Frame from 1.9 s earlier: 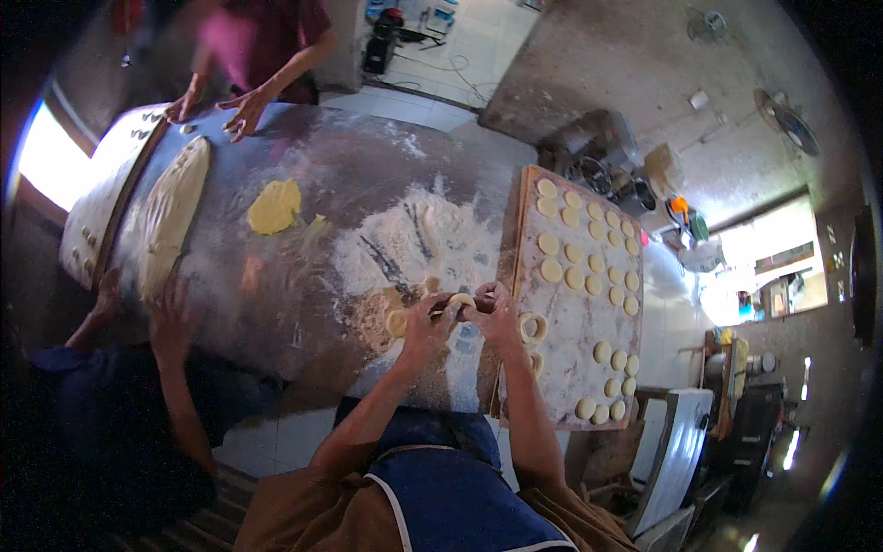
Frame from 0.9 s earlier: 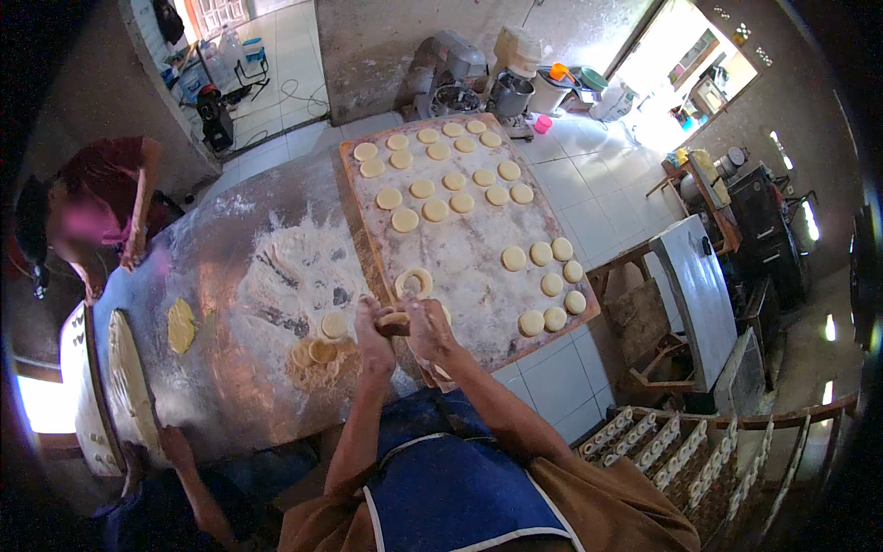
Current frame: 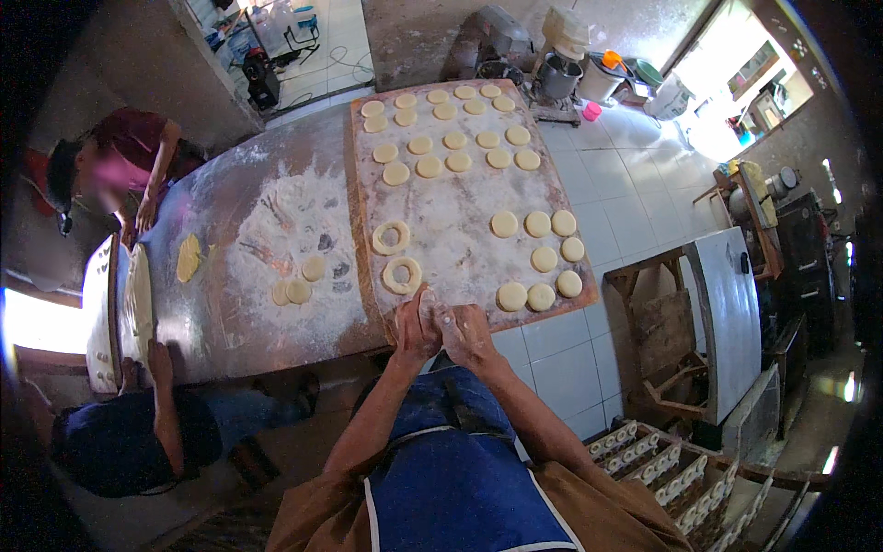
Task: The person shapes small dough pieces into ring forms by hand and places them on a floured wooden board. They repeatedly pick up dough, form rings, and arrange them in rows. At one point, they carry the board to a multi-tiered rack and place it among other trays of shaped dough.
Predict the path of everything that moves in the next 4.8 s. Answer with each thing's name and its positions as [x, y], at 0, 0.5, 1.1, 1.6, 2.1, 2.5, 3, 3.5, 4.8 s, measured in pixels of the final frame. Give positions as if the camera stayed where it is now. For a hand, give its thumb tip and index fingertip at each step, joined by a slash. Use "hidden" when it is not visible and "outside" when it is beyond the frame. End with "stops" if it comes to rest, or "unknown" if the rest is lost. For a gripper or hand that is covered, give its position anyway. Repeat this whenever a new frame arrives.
dough piece shaped into a ring: [441, 316] [469, 303] [467, 311] stops
round dough piece: [512, 295] [512, 295] [511, 288] [329, 304] [288, 313] stops
dough piece shaped into a ring: [541, 297] [541, 297] [534, 290] [415, 306] [328, 282] [324, 282] [311, 290] [342, 288] [422, 291]
left hand: [424, 300]/[419, 291] [442, 291]/[437, 289] [510, 304]/[511, 283] [346, 306]/[340, 289] [297, 310]/[289, 301] [310, 295]/[309, 284] [307, 289]/[307, 272] [323, 279]/[333, 276] [413, 277]/[408, 266]
right hand: [437, 309]/[447, 320] [471, 322]/[480, 306] [539, 303]/[539, 292] [404, 308]/[397, 294] [338, 283]/[337, 268] [338, 289]/[345, 274] [316, 301]/[319, 270] [368, 249]/[351, 289] [425, 273]/[416, 285]

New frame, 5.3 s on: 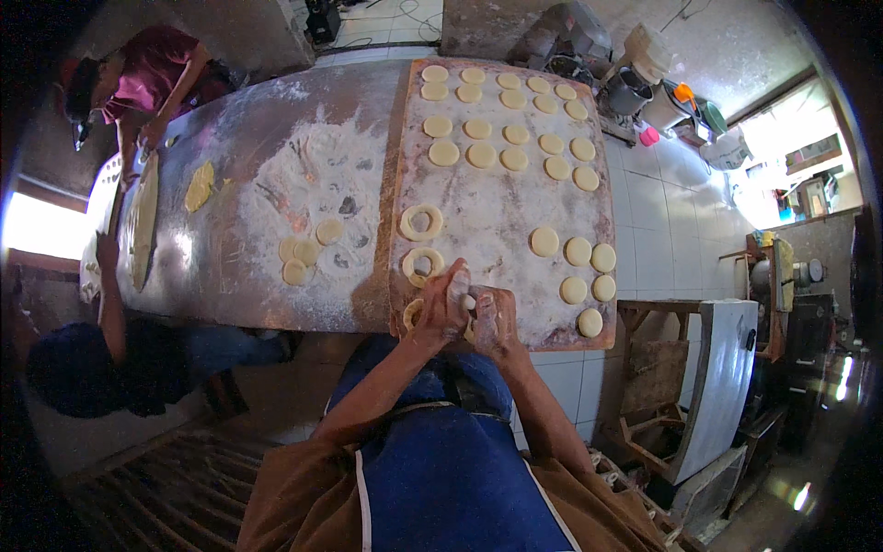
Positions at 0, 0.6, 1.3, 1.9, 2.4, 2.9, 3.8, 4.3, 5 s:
dough piece shaped into a ring: [468, 301] [487, 268] stops
dough piece shaped into a ring: [544, 241] [544, 241] [543, 243] [344, 254] [327, 247] [341, 254] [396, 278] [456, 266] [481, 218]
left hand: [457, 280]/[458, 269] [466, 240]/[460, 236] [465, 264]/[460, 238] [302, 254]/[298, 247] [321, 249]/[327, 240] [324, 249]/[328, 237] [382, 240]/[407, 253] [434, 237]/[446, 247] [469, 210]/[469, 194]
right hand: [477, 287]/[473, 305] [500, 288]/[522, 258] [535, 249]/[545, 233] [343, 255]/[357, 241] [331, 255]/[343, 222] [364, 230]/[350, 257] [409, 265]/[403, 282] [473, 255]/[463, 274] [568, 249]/[585, 231]

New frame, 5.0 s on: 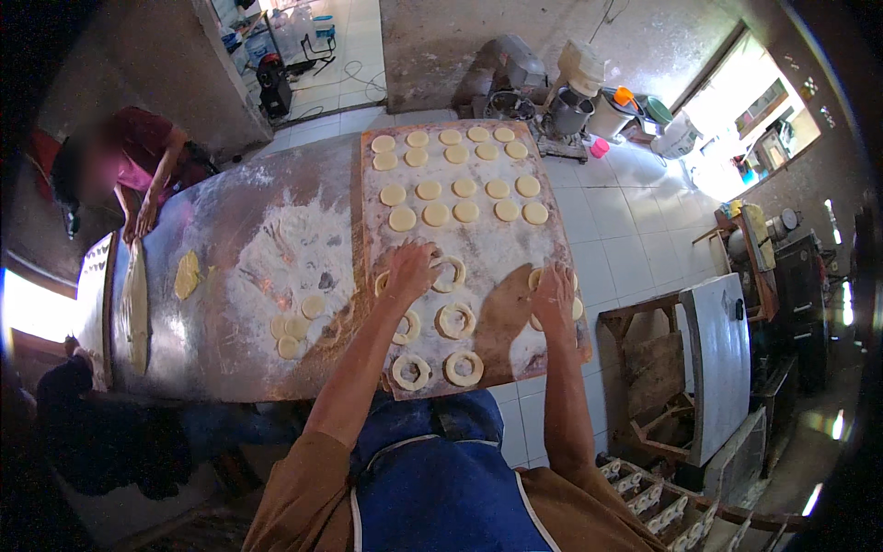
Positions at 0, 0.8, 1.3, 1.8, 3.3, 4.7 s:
dough piece shaped into a ring: [539, 280] [343, 290] [329, 298] [320, 315] [445, 335] [515, 361]
left hand: [435, 268]/[433, 253] [278, 312]/[272, 306] [322, 308]/[322, 297] [317, 323]/[312, 300] [428, 309]/[441, 316] [546, 317]/[548, 306]
right hand: [531, 283]/[543, 263] [352, 291]/[352, 272] [336, 304]/[339, 292] [321, 298]/[320, 290] [468, 313]/[448, 333] [550, 345]/[567, 339]

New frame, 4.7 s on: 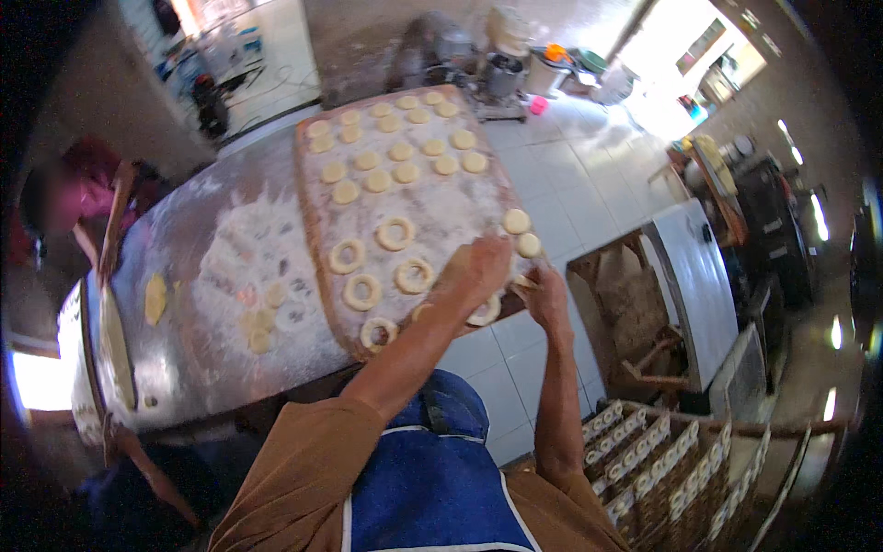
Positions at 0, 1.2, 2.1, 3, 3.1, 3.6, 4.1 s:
round dough piece: [499, 262] hidden [274, 336] stops
dough piece shaped into a ring: [524, 280] [284, 305] [311, 298] [370, 278] [377, 281] [418, 283] [448, 281]
left hand: [503, 259]/[503, 248] [285, 313]/[285, 305] [316, 318]/[302, 291] [375, 280]/[361, 261] [365, 281]/[364, 268] [397, 263]/[406, 269] [418, 259]/[430, 264]
right hand: [514, 287]/[530, 277] [300, 310]/[306, 289] [333, 261]/[326, 274] [382, 262]/[378, 283] [393, 262]/[385, 281] [425, 272]/[417, 288] [446, 272]/[445, 283]

